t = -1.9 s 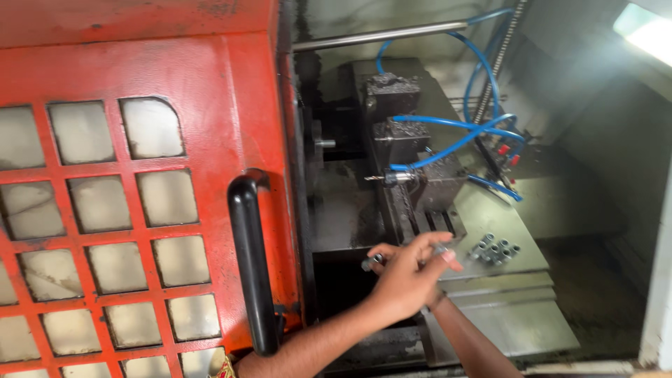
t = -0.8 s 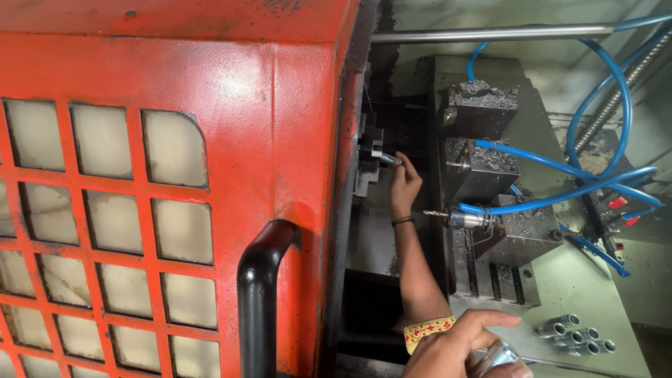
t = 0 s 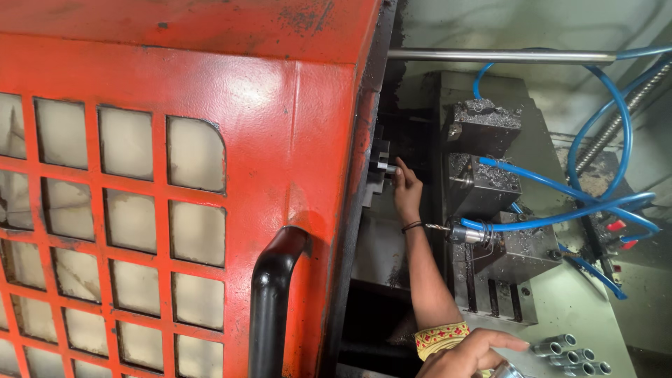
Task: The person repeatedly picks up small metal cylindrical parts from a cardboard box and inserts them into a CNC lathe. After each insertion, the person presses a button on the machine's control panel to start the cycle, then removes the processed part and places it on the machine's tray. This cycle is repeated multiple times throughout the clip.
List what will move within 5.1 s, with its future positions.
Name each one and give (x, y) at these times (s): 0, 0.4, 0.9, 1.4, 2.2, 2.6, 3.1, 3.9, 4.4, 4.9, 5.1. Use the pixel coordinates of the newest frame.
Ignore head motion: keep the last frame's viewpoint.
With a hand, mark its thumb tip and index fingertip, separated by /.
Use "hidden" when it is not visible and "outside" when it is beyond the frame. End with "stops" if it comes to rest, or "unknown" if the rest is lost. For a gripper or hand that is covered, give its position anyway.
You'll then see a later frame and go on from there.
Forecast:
handful of silver metal sleeves: (508, 371) (512, 375) (457, 340) (454, 349) outside outside outside outside outside outside outside
left hand: (504, 371)/(508, 346) outside/(515, 344) (468, 356)/(465, 320) (463, 358)/(462, 327) outside outside outside outside outside outside outside
right hand: (397, 168)/(396, 158) (398, 167)/(399, 156) outside outside outside outside outside outside outside outside outside

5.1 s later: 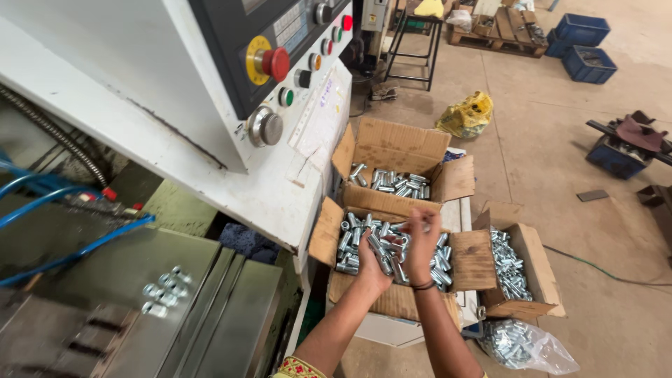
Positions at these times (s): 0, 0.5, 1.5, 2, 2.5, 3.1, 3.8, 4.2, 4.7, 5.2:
small silver metal sleeve: outside outside outside outside outside outside outside (25, 347) (226, 235) (365, 157)
handful of silver metal sleeves: (384, 253) (302, 292) outside outside outside outside outside outside outside outside
small silver metal sleeve: hidden (336, 281) outside outside outside outside outside outside stops
left hand: (367, 227)/(392, 235) (266, 267)/(301, 270) outside outside outside outside outside outside outside outside
right hand: (416, 211)/(418, 210) (344, 279)/(342, 269) outside outside outside outside outside outside (298, 115)/(295, 89) (370, 114)/(366, 97)

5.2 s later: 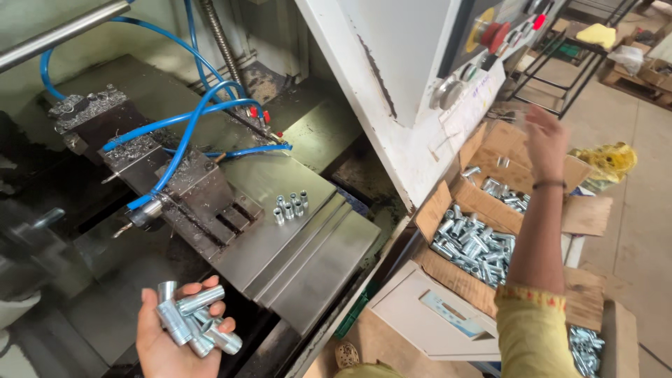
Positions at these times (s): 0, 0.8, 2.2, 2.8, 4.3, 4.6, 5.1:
handful of silver metal sleeves: (194, 317) (198, 289) (189, 287) (190, 286) (183, 281) (172, 283) (171, 288)
small silver metal sleeve: (47, 218) (47, 218) (47, 218) (47, 218) (47, 218) (37, 202) (64, 215)
small silver metal sleeve: hidden (190, 320) (254, 281) (257, 283) (65, 193) (60, 177) (45, 204)
left hand: (147, 290)/(196, 287) (145, 276)/(202, 266) (140, 273)/(187, 270) (142, 273)/(189, 271) (134, 273)/(185, 262) (130, 273)/(179, 267) (123, 278)/(177, 269)
right hand: (530, 121)/(532, 104) (244, 310)/(250, 282) (281, 267)/(260, 258) (281, 270)/(265, 262) (82, 188)/(81, 187) (86, 172)/(79, 173) (74, 197)/(65, 194)

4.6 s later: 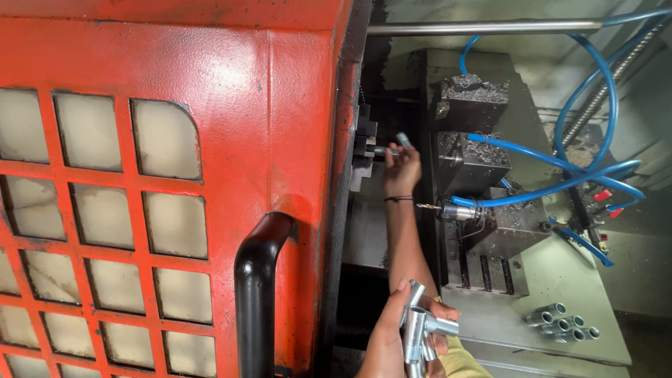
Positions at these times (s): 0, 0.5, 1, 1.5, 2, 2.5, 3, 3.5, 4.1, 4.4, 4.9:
handful of silver metal sleeves: (421, 327) (422, 334) (428, 338) (436, 339) (411, 332) (396, 332) (403, 333) outside (465, 366) stops
small silver metal sleeve: (382, 151) (383, 171) hidden hidden hidden hidden outside hidden hidden hidden hidden
small silver metal sleeve: (404, 142) (382, 153) (380, 151) (381, 151) (404, 176) stops
left hand: (403, 282)/(437, 319) (399, 284)/(437, 324) (411, 290)/(445, 329) (416, 297)/(449, 335) (384, 285)/(418, 315) (379, 286)/(412, 319) (392, 288)/(422, 324) (457, 323)/(481, 364) (454, 319)/(476, 356) stops
right hand: (411, 144)/(406, 140) (390, 155)/(387, 147) (384, 153)/(384, 143) (385, 152)/(385, 141) (385, 226)/(382, 217) outside outside outside outside/(505, 374) outside outside

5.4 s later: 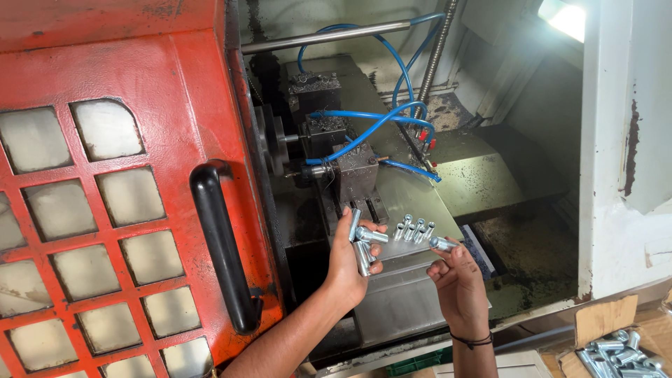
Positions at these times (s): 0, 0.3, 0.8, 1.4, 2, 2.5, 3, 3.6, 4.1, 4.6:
handful of silver metal sleeves: (363, 240) (364, 240) (362, 238) (365, 239) (358, 230) (359, 231) (360, 231) (366, 234) (358, 228) (346, 238)
small silver metal sleeve: (291, 139) (291, 139) (291, 139) (291, 139) (286, 122) (286, 128) (287, 133) hidden hidden (666, 244)
small silver metal sleeve: (443, 244) (438, 246) (429, 240) (327, 237) (293, 122) (296, 135) (288, 135) (289, 134) (290, 133) (294, 138)
left hand: (345, 210)/(368, 232) (345, 210)/(368, 232) (343, 209)/(366, 230) (348, 210)/(371, 229) (338, 209)/(361, 227) (337, 212)/(364, 227) (339, 212)/(365, 228) (344, 217)/(370, 233) (336, 204)/(362, 217) (322, 209)/(350, 225)
right hand: (461, 248)/(447, 240) (451, 251)/(441, 240) (440, 244)/(431, 234) (337, 255)/(328, 243) (300, 124)/(297, 122) (303, 140)/(303, 134) (299, 131)/(292, 130) (295, 136)/(292, 127) (296, 138)/(296, 125) (671, 250)/(670, 240)

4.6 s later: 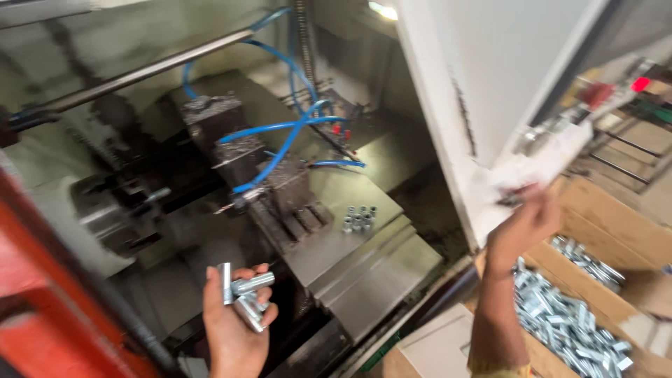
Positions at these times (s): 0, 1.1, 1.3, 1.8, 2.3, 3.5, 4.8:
handful of silver metal sleeves: (246, 294) (280, 294) (280, 291) (270, 287) (268, 291) (276, 292) (275, 283)
small silver metal sleeve: hidden hidden hidden (311, 263) (328, 254) (348, 255) (219, 256)
left hand: (207, 272)/(246, 278) (249, 270)/(281, 282) (257, 262)/(288, 277) (257, 263)/(276, 262) (246, 261)/(270, 276) (257, 262)/(281, 273) (262, 252)/(284, 262)
right hand: (519, 192)/(516, 184) (409, 263)/(398, 235) (324, 291)/(308, 257) (322, 263)/(311, 254) (341, 252)/(330, 246) (362, 253)/(352, 247) (230, 249)/(222, 250)

